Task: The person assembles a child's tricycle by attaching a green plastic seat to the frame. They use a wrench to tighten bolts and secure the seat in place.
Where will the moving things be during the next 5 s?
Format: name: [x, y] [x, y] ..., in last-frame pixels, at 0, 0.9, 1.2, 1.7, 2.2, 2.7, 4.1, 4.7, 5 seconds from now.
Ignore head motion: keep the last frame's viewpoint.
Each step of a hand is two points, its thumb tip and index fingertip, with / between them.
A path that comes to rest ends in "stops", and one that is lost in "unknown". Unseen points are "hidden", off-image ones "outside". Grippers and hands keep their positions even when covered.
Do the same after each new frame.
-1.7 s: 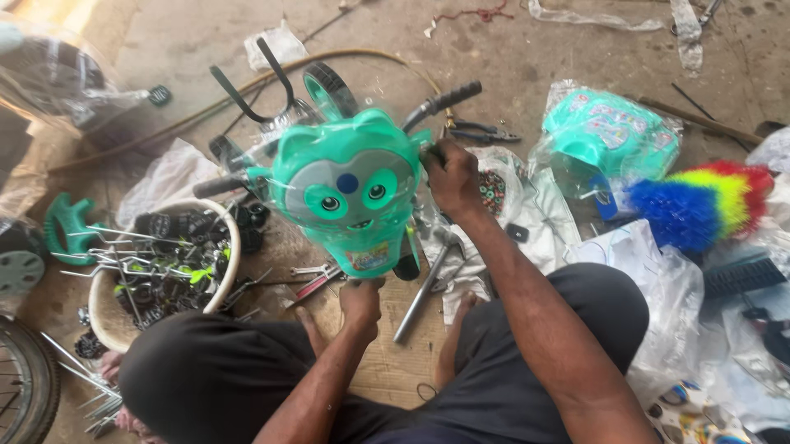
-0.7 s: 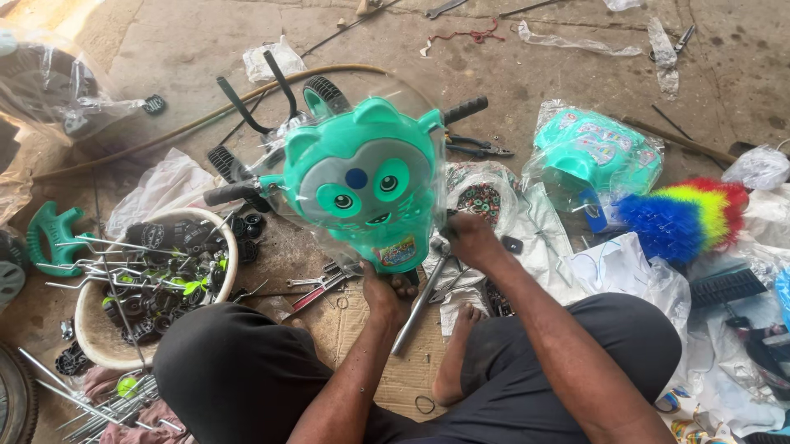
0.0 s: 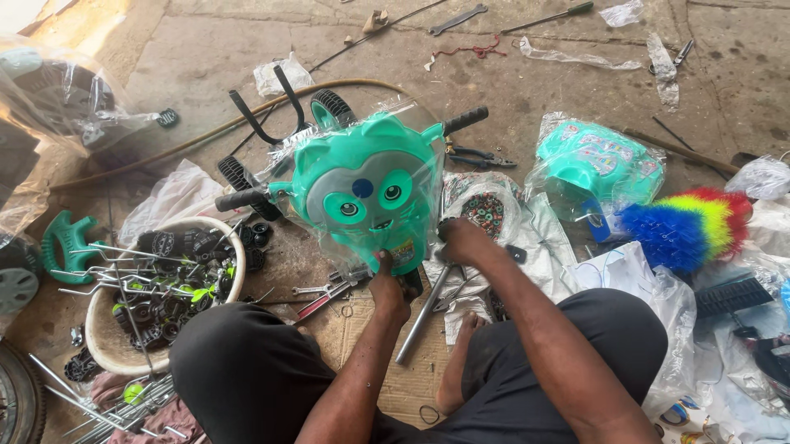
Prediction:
green animal-face plastic panel: [368, 194] [369, 188] [374, 188] [371, 193] [366, 204] [372, 207] stops
black tricycle frame with green wheels: [306, 138] [306, 134] [310, 135] [309, 135] [306, 141] [296, 141] [292, 142] stops
small metal bolt: hidden [454, 140] hidden hidden hidden hidden [434, 162] [433, 165] hidden
left hand: [383, 249]/[396, 265] [381, 250]/[394, 267] [387, 252]/[398, 267] [394, 258]/[403, 280] [437, 152]/[429, 170] [440, 133]/[387, 130] [414, 168]/[404, 148] [416, 169]/[408, 152] [419, 172]/[410, 154]
right hand: [446, 252]/[449, 244] [462, 145]/[461, 137] [454, 146]/[445, 141] [445, 162]/[439, 160] [442, 167]/[437, 164] [435, 173]/[432, 171] [436, 179]/[440, 171] stops

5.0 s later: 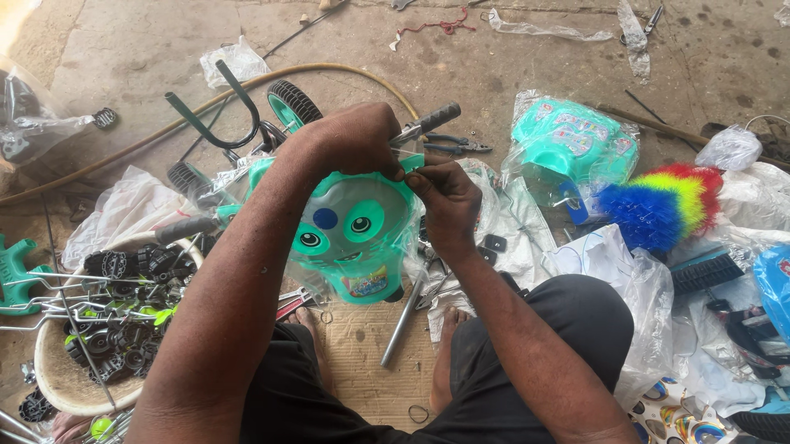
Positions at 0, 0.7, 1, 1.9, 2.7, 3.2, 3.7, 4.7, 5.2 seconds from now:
green animal-face plastic panel: [351, 224] [354, 225] [356, 227] [350, 233] [349, 245] [351, 248] [352, 250] [345, 212] [334, 219]
black tricycle frame with green wheels: [247, 158] [252, 158] [251, 159] [253, 162] [262, 169] [264, 173] [272, 172] [245, 133] [268, 146]
left hand: [396, 180]/[385, 160] [392, 175]/[388, 161] [391, 171]/[387, 159] [387, 160]/[396, 160] [397, 174]/[401, 176] [413, 176]/[391, 182] [391, 202]/[378, 188] [354, 56]/[350, 82] [246, 229]/[266, 233]
right hand: [413, 181]/[418, 174] [412, 174]/[427, 150] [410, 172]/[421, 153] [403, 184]/[432, 131] [410, 204]/[420, 163] [401, 199]/[423, 164] [400, 211]/[423, 175] [383, 201]/[416, 189] [393, 213]/[420, 204]

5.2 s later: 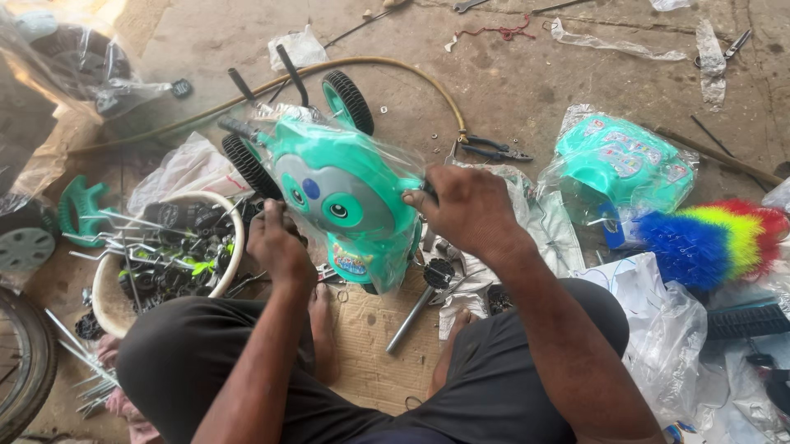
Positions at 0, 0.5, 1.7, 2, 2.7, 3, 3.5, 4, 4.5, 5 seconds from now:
green animal-face plastic panel: [342, 197] [334, 213] [342, 160] [342, 160] [342, 160] [323, 152] [301, 129] [269, 155] [315, 173] [326, 181]
black tricycle frame with green wheels: [296, 120] [303, 127] [399, 107] [399, 107] [399, 107] [382, 110] [370, 105] [365, 137] [388, 132] [397, 133]
left hand: [269, 196]/[287, 203] [275, 158]/[287, 170] [263, 87]/[306, 89] [388, 131]/[428, 124] [381, 217]/[421, 188] [382, 226]/[371, 206] [377, 238]/[358, 202] [327, 247]/[316, 242] [385, 251]/[357, 238] [361, 288]/[338, 256]
right hand: [407, 202]/[436, 197] [400, 228]/[422, 217] [405, 190]/[408, 172] [415, 170]/[407, 150] [447, 225]/[428, 210] [400, 254]/[404, 234] [395, 264]/[399, 239] [336, 254]/[316, 245] [353, 138]/[346, 147] [356, 157]/[356, 164]

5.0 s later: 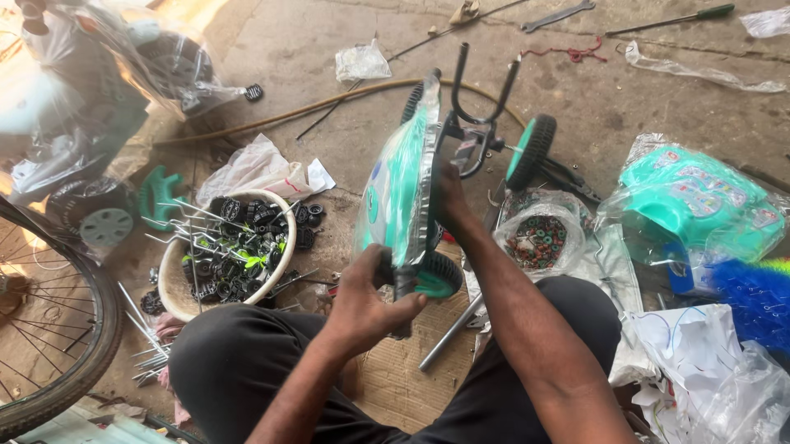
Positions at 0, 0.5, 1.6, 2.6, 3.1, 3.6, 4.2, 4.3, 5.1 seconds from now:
green animal-face plastic panel: [399, 191] [402, 163] [391, 105] [394, 107] [393, 106] [394, 102] [395, 112] [395, 113] [392, 121]
black tricycle frame with green wheels: [467, 150] [510, 163] [453, 148] [453, 155] [458, 152] [460, 150] [456, 154] stops
left hand: [417, 299]/[396, 266] [354, 244]/[356, 212] [336, 144]/[338, 156] [345, 138]/[328, 156] [343, 141]/[329, 169] [344, 140]/[329, 152] [338, 127]/[331, 150] [342, 124]/[338, 136] [336, 128]/[329, 142]
right hand: [418, 172]/[417, 179] [442, 145]/[440, 148] [351, 166]/[353, 147] [351, 150]/[349, 139] [352, 141]/[351, 138] [361, 144]/[358, 133] [354, 145]/[349, 133] stops

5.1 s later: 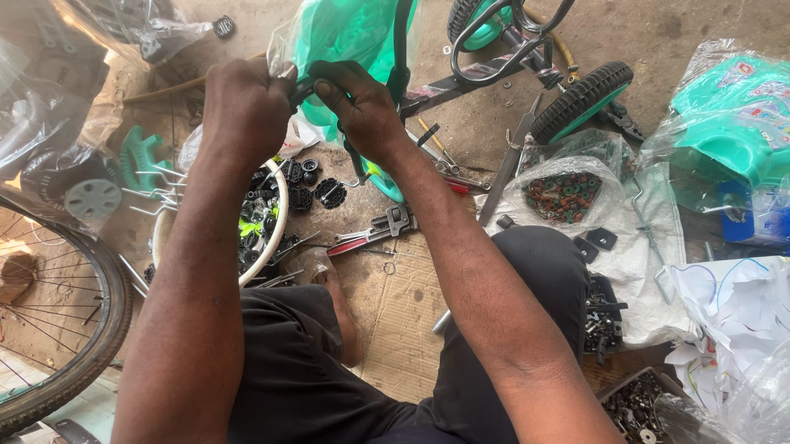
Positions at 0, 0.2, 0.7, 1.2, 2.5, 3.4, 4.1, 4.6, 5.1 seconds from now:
green animal-face plastic panel: [352, 43] [352, 43] [348, 47] [354, 46] [358, 24] [352, 23] [330, 23] [291, 40] [289, 68]
black tricycle frame with green wheels: [451, 86] [450, 86] [447, 89] [452, 89] [453, 83] [446, 81] [438, 80] [421, 71] [417, 72]
left hand: [290, 63]/[287, 85] [292, 66]/[290, 88] [290, 57]/[276, 79] [287, 62]/[282, 91] [301, 71]/[292, 94] [322, 95]/[287, 99] [266, 49]/[255, 76] [223, 63]/[231, 104] [205, 72]/[217, 104]
right hand: [317, 86]/[311, 72] [317, 85]/[312, 70] [318, 83]/[312, 67] [317, 83]/[313, 68] [326, 85]/[325, 70] [323, 79]/[331, 65] [315, 68]/[314, 80] [277, 83]/[302, 110] [269, 96]/[300, 122]

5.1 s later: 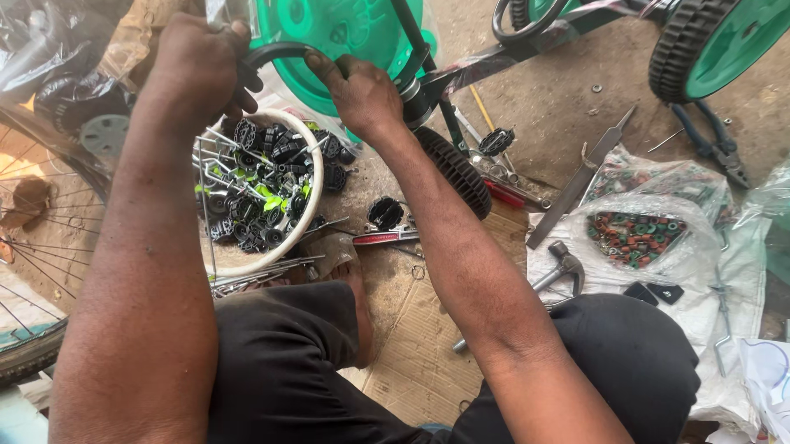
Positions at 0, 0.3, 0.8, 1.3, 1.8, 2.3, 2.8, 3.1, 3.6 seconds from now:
green animal-face plastic panel: [339, 31] [340, 41] [343, 37] [341, 38] [346, 38] [350, 37] [349, 19] [399, 2] [506, 33]
black tricycle frame with green wheels: [488, 64] [482, 68] [484, 64] [480, 66] [488, 66] [491, 65] [506, 66] [549, 67] [639, 124]
left hand: [241, 18]/[249, 59] [243, 21]/[245, 66] [245, 11]/[251, 53] [246, 11]/[249, 56] [249, 24]/[246, 58] [258, 23]/[258, 69] [272, 32]/[250, 64] [327, 37]/[312, 82] [434, 43]/[408, 82]
right hand: [310, 60]/[337, 95] [309, 61]/[336, 95] [310, 59]/[336, 95] [312, 60]/[336, 93] [316, 66]/[338, 98] [320, 67]/[345, 101] [332, 71]/[347, 98] [375, 70]/[386, 101] [463, 85]/[459, 114]

